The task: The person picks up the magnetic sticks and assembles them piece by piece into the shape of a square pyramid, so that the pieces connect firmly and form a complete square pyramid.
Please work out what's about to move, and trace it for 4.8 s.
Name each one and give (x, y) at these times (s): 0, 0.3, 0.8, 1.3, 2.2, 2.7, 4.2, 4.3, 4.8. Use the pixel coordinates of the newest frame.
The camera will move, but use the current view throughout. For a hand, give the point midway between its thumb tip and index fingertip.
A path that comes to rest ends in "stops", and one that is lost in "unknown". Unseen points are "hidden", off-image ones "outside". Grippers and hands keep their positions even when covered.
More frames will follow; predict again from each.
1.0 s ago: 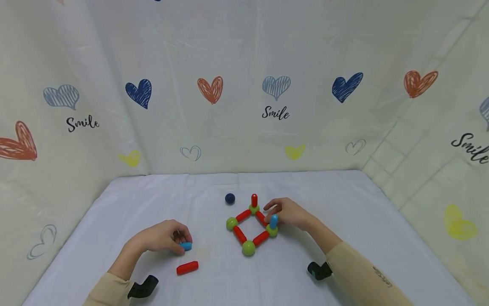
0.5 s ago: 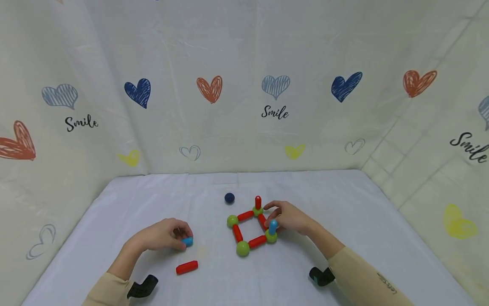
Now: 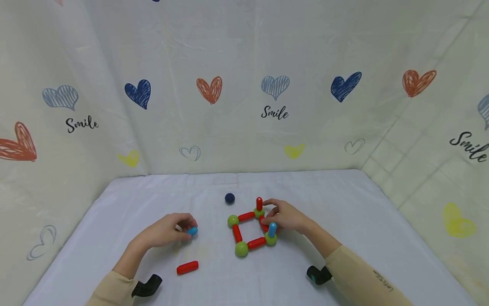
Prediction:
light blue magnetic stick: (191, 232) (195, 225) (203, 216) (212, 210) (227, 206) (232, 207) stops
left hand: (200, 234) (205, 227) (212, 218) (221, 211) (236, 207) (240, 206) (224, 219) (221, 224) (208, 248)

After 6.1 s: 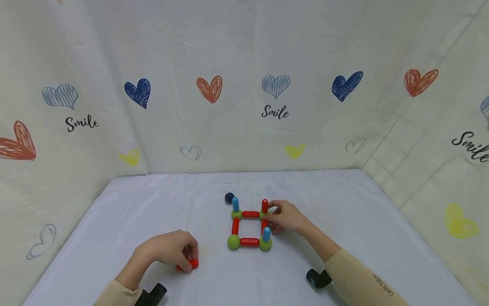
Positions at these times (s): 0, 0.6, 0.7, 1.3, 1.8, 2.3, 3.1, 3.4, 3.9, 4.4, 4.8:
red magnetic stick: (188, 265) (205, 247) (206, 246) (214, 236) (220, 232) (229, 231) (232, 233) stops
left hand: (197, 267) (215, 247) (217, 245) (223, 235) (229, 230) (237, 229) (240, 232) stops
right hand: (270, 215) (268, 214) (268, 214) (268, 214) (268, 215) (268, 215) (268, 215) (270, 215) (274, 223) (271, 231) (268, 230)

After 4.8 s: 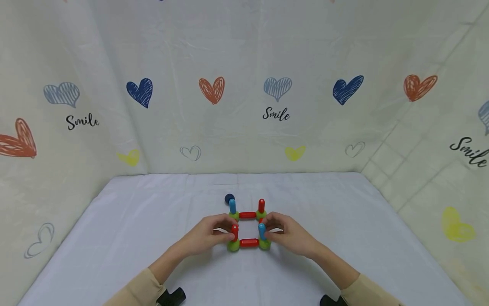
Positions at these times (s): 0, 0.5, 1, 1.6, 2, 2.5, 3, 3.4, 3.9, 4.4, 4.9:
light blue magnetic stick: (232, 207) (232, 207) (232, 207) (232, 207) (232, 207) (232, 207) (233, 205) (236, 208) (238, 213) stops
red magnetic stick: (261, 206) (261, 206) (261, 206) (261, 206) (261, 206) (261, 206) (261, 205) (260, 207) (257, 211) stops
left hand: (242, 232) (247, 230) (250, 229) (251, 228) (248, 225) (233, 207) (240, 204) (245, 208) (248, 212) (250, 215) (251, 216)
right hand: (268, 232) (265, 230) (264, 229) (262, 229) (265, 227) (274, 207) (267, 205) (265, 208) (262, 212) stops

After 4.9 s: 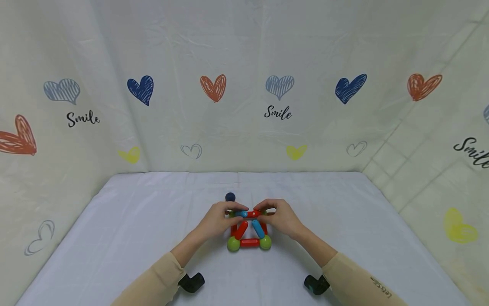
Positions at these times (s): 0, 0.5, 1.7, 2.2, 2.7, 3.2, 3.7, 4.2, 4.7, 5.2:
dark blue magnetic ball: (230, 197) (230, 197) (230, 197) (230, 197) (228, 198) (228, 197) (237, 201) (245, 209) (249, 214) (251, 216)
left hand: (252, 215) (251, 215) (239, 196) (240, 197) (237, 197) (237, 197) (246, 201) (255, 209) (260, 214) (262, 218)

